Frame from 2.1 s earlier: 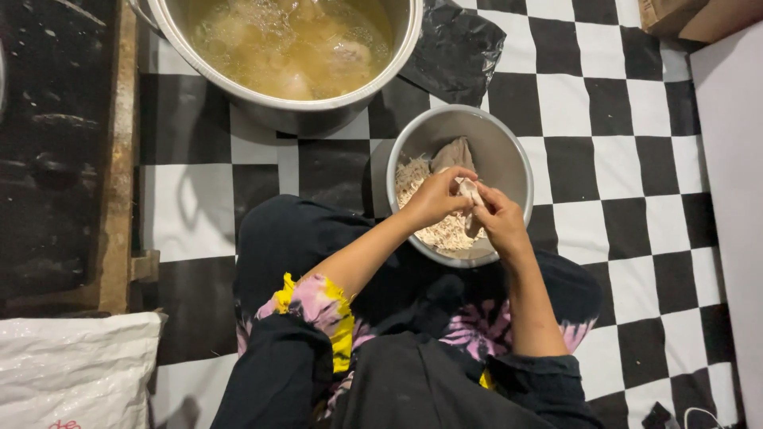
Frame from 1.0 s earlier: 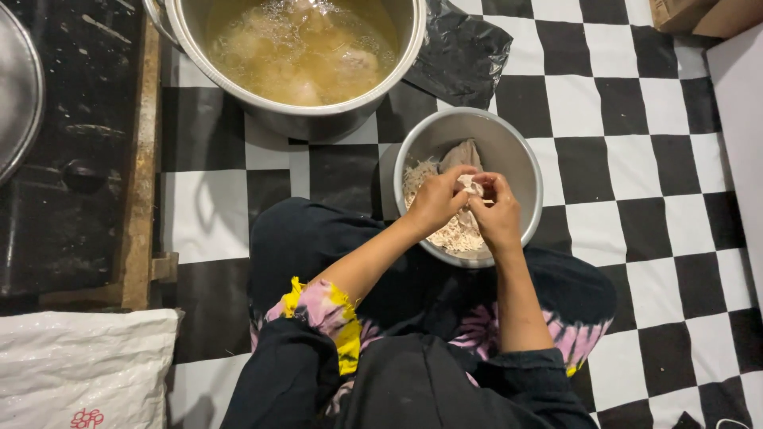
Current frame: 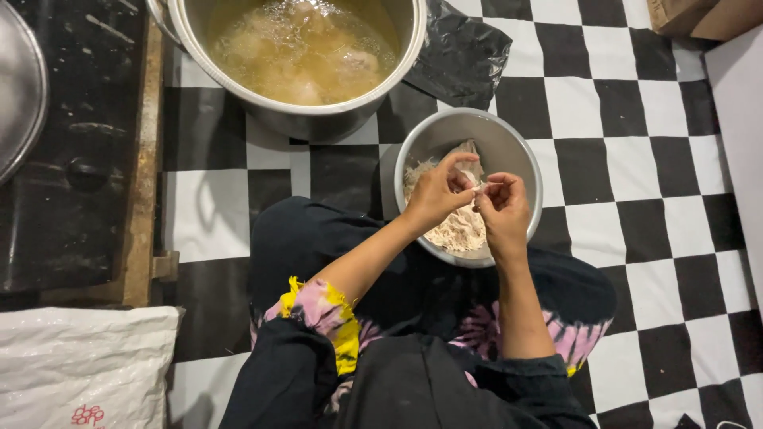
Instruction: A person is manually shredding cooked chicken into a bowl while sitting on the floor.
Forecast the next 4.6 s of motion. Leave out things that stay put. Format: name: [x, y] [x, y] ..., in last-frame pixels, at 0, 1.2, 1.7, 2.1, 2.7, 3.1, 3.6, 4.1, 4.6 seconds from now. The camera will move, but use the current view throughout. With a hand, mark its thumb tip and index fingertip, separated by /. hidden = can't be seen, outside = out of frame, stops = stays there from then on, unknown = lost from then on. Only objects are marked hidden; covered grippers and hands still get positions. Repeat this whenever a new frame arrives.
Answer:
left hand: [472, 197]/[476, 159] [470, 187]/[467, 142] [469, 184]/[463, 137] [473, 188]/[467, 141] [476, 180]/[463, 135] [480, 184]/[476, 137] [437, 216]/[443, 216] [460, 211]/[461, 191] [455, 197]/[452, 182]
right hand: [479, 196]/[492, 179] [490, 187]/[489, 180] [484, 189]/[484, 182] [480, 186]/[486, 171] [494, 183]/[491, 172] [476, 186]/[485, 175] [501, 210]/[493, 199] [463, 212]/[466, 192] [461, 212]/[465, 199]

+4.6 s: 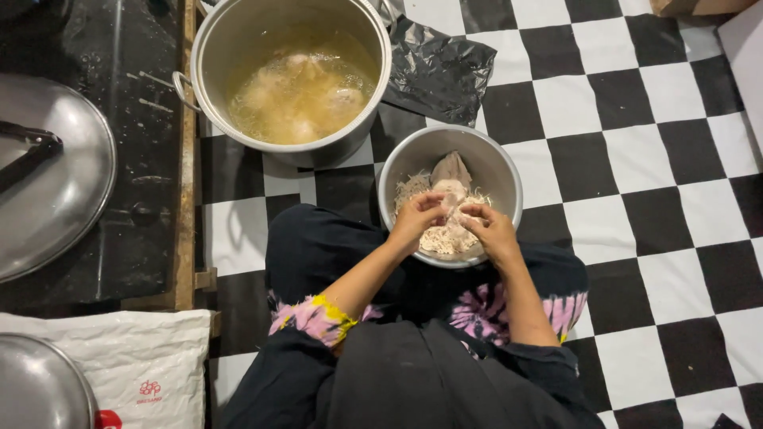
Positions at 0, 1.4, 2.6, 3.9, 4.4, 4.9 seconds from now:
left hand: [447, 211]/[446, 196] [448, 210]/[435, 177] [443, 212]/[436, 176] [451, 210]/[442, 173] [449, 210]/[441, 170] [446, 209]/[435, 168]
right hand: [459, 224]/[463, 211] [480, 215]/[469, 210] [457, 214]/[458, 204] [463, 210]/[463, 197] [470, 205]/[463, 201] [470, 208]/[465, 200]

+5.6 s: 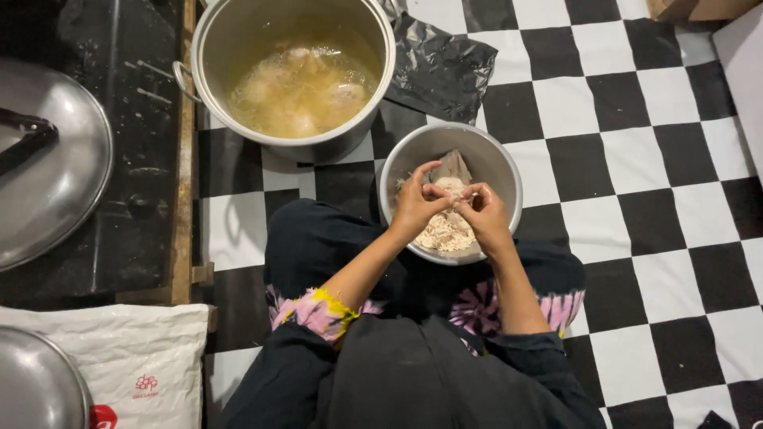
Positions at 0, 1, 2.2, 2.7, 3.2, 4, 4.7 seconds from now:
piece of cooked chicken: hidden hidden hidden [448, 205] [459, 204] stops
left hand: [451, 203]/[439, 162] [454, 203]/[442, 163] [443, 228]/[450, 209] [444, 211]/[441, 187] [450, 205]/[445, 177] [455, 207]/[445, 166] [454, 204]/[451, 173]
right hand: [456, 208]/[462, 196] [462, 208]/[466, 193] [487, 213]/[488, 201] [479, 218]/[482, 219] [475, 208]/[470, 191] [473, 209]/[471, 200] [471, 208]/[473, 192]

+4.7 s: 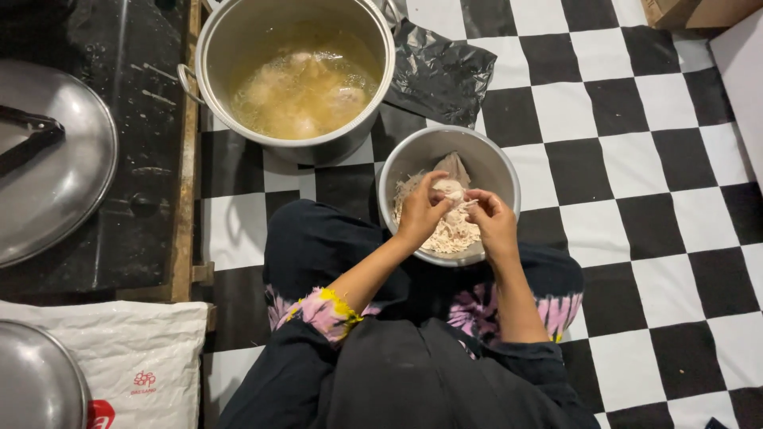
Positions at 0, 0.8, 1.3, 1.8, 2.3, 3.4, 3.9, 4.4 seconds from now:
left hand: [452, 206]/[449, 176] [457, 204]/[448, 165] [452, 207]/[443, 163] [458, 198]/[448, 149] [455, 198]/[446, 150] [454, 202]/[449, 155] [456, 202]/[452, 162] [459, 202]/[458, 165]
right hand: [469, 210]/[470, 194] [462, 212]/[466, 198] [459, 212]/[461, 201] [463, 201]/[468, 188] [461, 203]/[467, 191] [469, 200]/[469, 185] [471, 196]/[475, 179] [474, 198]/[471, 184]

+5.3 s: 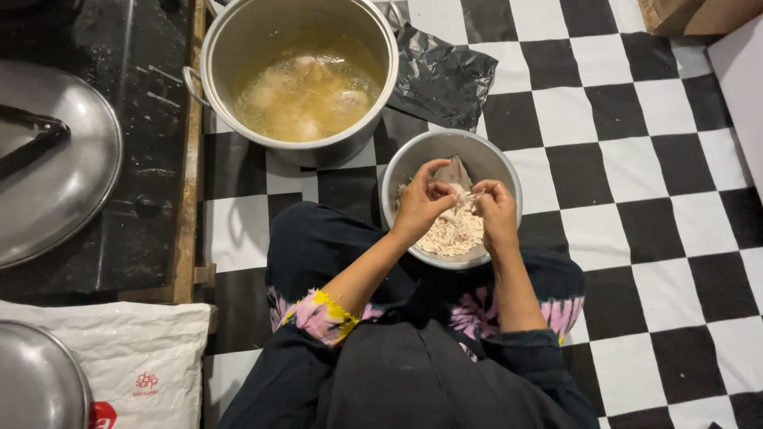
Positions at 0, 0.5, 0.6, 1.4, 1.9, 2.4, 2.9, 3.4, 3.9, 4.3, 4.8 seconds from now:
piece of cooked chicken: hidden hidden hidden [451, 208] [455, 202] [456, 202] [458, 200] [457, 199] [460, 201] [466, 202] [467, 201]
left hand: [455, 201]/[449, 162] [444, 189]/[443, 166] [447, 205]/[447, 193] [447, 213]/[443, 171] [455, 208]/[449, 173] [446, 204]/[443, 163] [452, 205]/[440, 158] [450, 203]/[435, 159] [453, 204]/[439, 158] [454, 203]/[443, 161] [455, 205]/[447, 161]
right hand: [476, 198]/[475, 189] [485, 203]/[484, 190] [498, 206]/[497, 192] [451, 214]/[458, 201] [460, 207]/[465, 189] [466, 212]/[467, 201] [465, 209]/[467, 199] [464, 210]/[464, 201] [467, 210]/[465, 201] [480, 209]/[473, 199] [478, 208]/[474, 197]

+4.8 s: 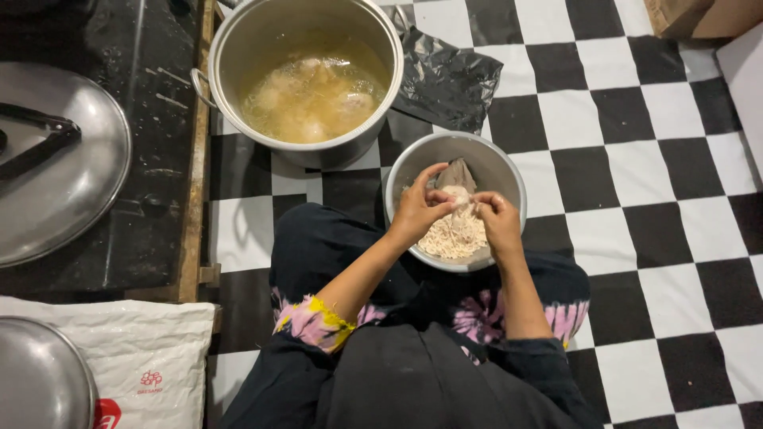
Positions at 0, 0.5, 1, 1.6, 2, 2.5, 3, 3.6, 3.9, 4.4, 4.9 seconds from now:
piece of cooked chicken: hidden hidden hidden hidden [441, 196] [457, 201] [457, 199] [461, 208] [463, 203] [460, 198] hidden
left hand: [453, 208]/[445, 164] [452, 210]/[442, 164] [451, 205]/[444, 156] [428, 200]/[434, 188] [441, 203]/[441, 178] [452, 206]/[443, 166] [459, 206]/[444, 162] [453, 212]/[444, 159] [452, 210]/[434, 159] [453, 200]/[437, 154] [429, 212]/[436, 205]
right hand: [477, 210]/[472, 200] [480, 212]/[471, 201] [463, 207]/[463, 196] [473, 235]/[463, 230] [470, 226]/[466, 218] [456, 206]/[465, 194] [459, 211]/[462, 200] [461, 212]/[467, 202] [463, 214]/[464, 203] [470, 202]/[467, 192] [475, 242]/[462, 234]

